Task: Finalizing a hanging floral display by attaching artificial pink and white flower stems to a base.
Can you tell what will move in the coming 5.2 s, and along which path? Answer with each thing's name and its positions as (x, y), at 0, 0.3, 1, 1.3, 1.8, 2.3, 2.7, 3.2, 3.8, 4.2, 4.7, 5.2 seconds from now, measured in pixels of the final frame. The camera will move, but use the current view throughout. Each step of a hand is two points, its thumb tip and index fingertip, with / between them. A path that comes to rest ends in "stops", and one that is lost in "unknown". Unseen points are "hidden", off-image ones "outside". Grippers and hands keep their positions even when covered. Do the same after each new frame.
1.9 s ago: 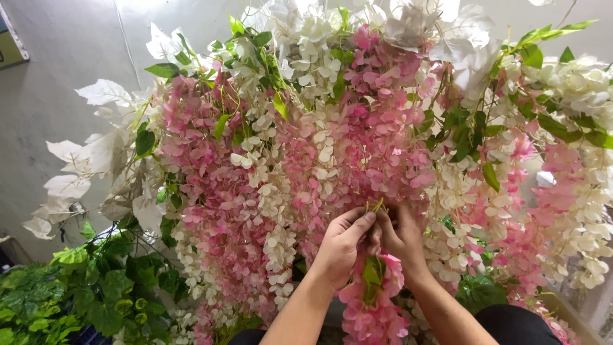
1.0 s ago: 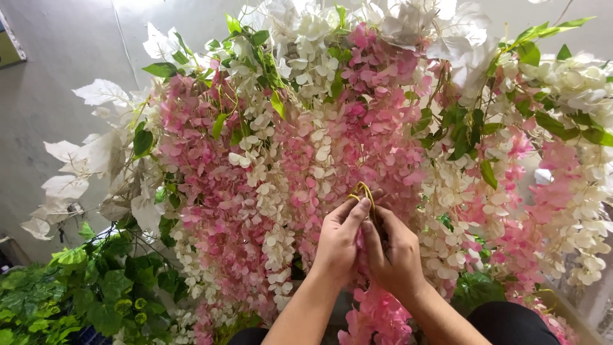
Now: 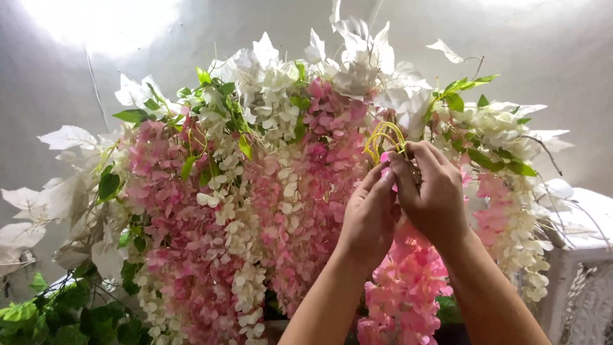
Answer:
bright pink wisteria stem: (402, 259) (440, 236) (526, 219) (560, 194) (610, 137) outside (557, 128) (562, 128) (523, 144) (501, 156) (484, 162) (481, 168)
left hand: (392, 173)/(399, 157) (434, 210)/(429, 183) (539, 164)/(536, 155) (571, 139)/(561, 137) (549, 131)/(543, 126) (537, 122)/(532, 114) (513, 123)/(510, 116) (518, 119)/(512, 108) (485, 128)/(489, 121) (472, 133)/(469, 124) (470, 137)/(469, 122) (463, 145)/(456, 128)
right hand: (391, 154)/(399, 155) (420, 122)/(430, 123) (520, 44)/(517, 58) (565, 11)/(550, 25) outside outside outside outside (532, 14)/(514, 18) (526, 22)/(504, 30) (479, 58)/(475, 50) (454, 83)/(455, 54)

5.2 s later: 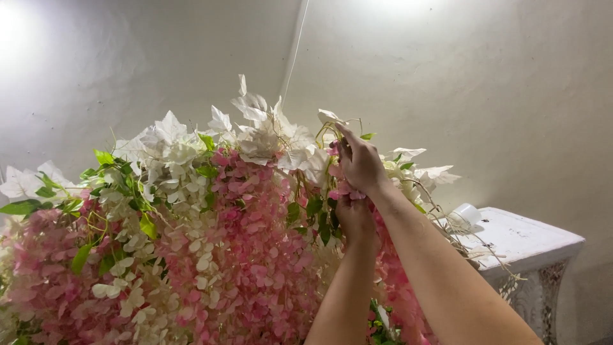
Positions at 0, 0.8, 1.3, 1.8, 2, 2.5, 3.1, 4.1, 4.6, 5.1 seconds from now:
bright pink wisteria stem: (377, 216) (379, 238) (378, 253) (376, 254) (379, 255) (386, 240) (403, 227) (373, 254) (368, 260) (368, 260)
left hand: (361, 196)/(354, 181) (360, 215)/(361, 202) (360, 223)/(363, 215) (356, 220)/(357, 209) (362, 229)/(367, 214) (381, 227)/(375, 240) (398, 240)/(392, 236) (389, 314)/(380, 309) outside (372, 327)/(373, 331)
right hand: (338, 147)/(333, 123) (334, 177)/(329, 155) (334, 182)/(326, 160) (338, 192)/(333, 162) (345, 200)/(345, 174) (379, 280)/(378, 287) (406, 257)/(414, 236) (382, 321)/(393, 331) outside outside

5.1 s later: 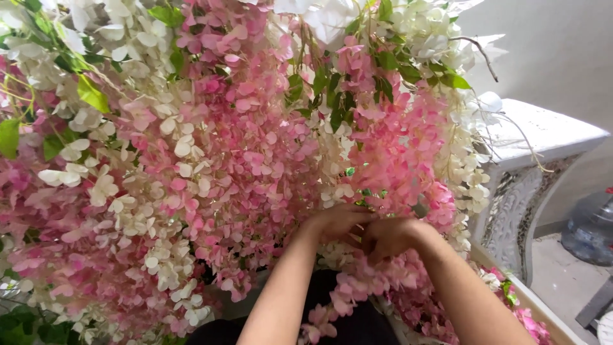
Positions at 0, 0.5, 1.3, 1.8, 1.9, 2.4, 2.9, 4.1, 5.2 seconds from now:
pale pink flower strand: (362, 283) (373, 249) (430, 256) (422, 285) (422, 285) hidden hidden hidden hidden
left hand: (386, 215)/(381, 217) (386, 192)/(382, 206) (439, 211)/(427, 222) (396, 222)/(395, 222) (384, 225)/(385, 225) (272, 248)/(283, 229) (97, 327)/(105, 309) outside outside
right hand: (373, 265)/(376, 263) (382, 229)/(386, 231) (420, 199)/(424, 200) (389, 218)/(397, 223) (384, 221)/(391, 225) (263, 248)/(271, 238) (98, 325)/(105, 313) outside outside

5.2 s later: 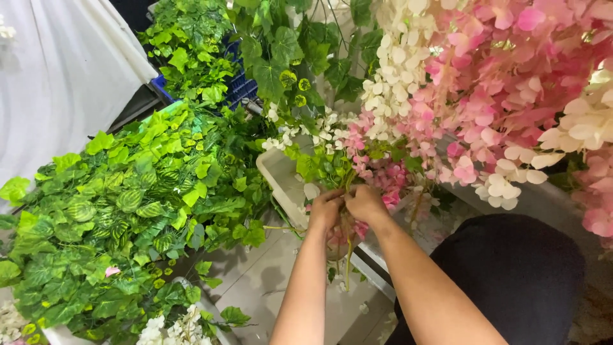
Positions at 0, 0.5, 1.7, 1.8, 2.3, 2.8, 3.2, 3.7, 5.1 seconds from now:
white wisteria stem with green leaves: (335, 177) (335, 180) (334, 162) (334, 155) (321, 147) (329, 157) (336, 153) (337, 152) (329, 160)
left hand: (343, 198)/(345, 190) (339, 207)/(337, 205) (322, 175)/(334, 173) (317, 165)/(327, 164) (281, 156)/(288, 151) (315, 163)/(321, 161) (325, 147)/(323, 144) (319, 162)/(325, 183) (300, 150)/(298, 155)
right hand: (343, 196)/(347, 202) (357, 187)/(353, 188) (367, 190)/(367, 189) (364, 196)/(366, 196) (371, 198)/(375, 200) (356, 172)/(367, 175) (343, 182)/(336, 186) (388, 140)/(369, 145) (351, 207)/(341, 184)

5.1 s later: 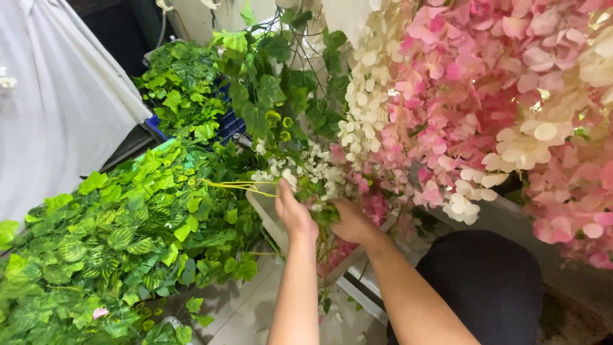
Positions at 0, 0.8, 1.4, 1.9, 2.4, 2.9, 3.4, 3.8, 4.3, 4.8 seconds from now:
white wisteria stem with green leaves: (308, 187) (327, 155) (558, 163) outside outside outside outside outside outside outside
left hand: (281, 179)/(280, 184) (271, 76)/(306, 83) outside outside outside outside outside outside outside outside
right hand: (332, 229)/(322, 208) (344, 187)/(338, 192) (496, 190)/(484, 173) outside unknown

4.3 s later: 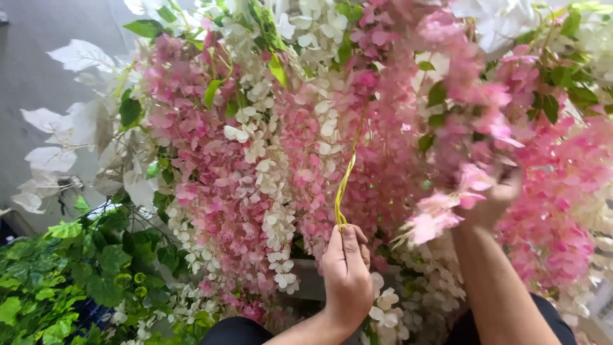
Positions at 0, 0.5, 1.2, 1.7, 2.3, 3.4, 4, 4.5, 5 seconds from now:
white wisteria stem with green leaves: (375, 295) (394, 306) (366, 300) (350, 299) (336, 292) (335, 286) (349, 291) (350, 289) (333, 281)
left hand: (348, 230)/(367, 244) (395, 264)/(403, 286) (369, 250)/(377, 269) (349, 228)/(359, 253) (316, 191)/(330, 211) (315, 187)/(327, 196) (339, 198)/(348, 218) (327, 194)/(332, 214) (302, 186)/(306, 207)
right hand: (497, 166)/(499, 150) (435, 161)/(501, 142) (343, 240)/(345, 243) (343, 232)/(351, 237) (344, 229)/(358, 236) (370, 197)/(362, 210) (365, 207)/(367, 216) (360, 220)/(359, 221) (336, 248)/(355, 257)

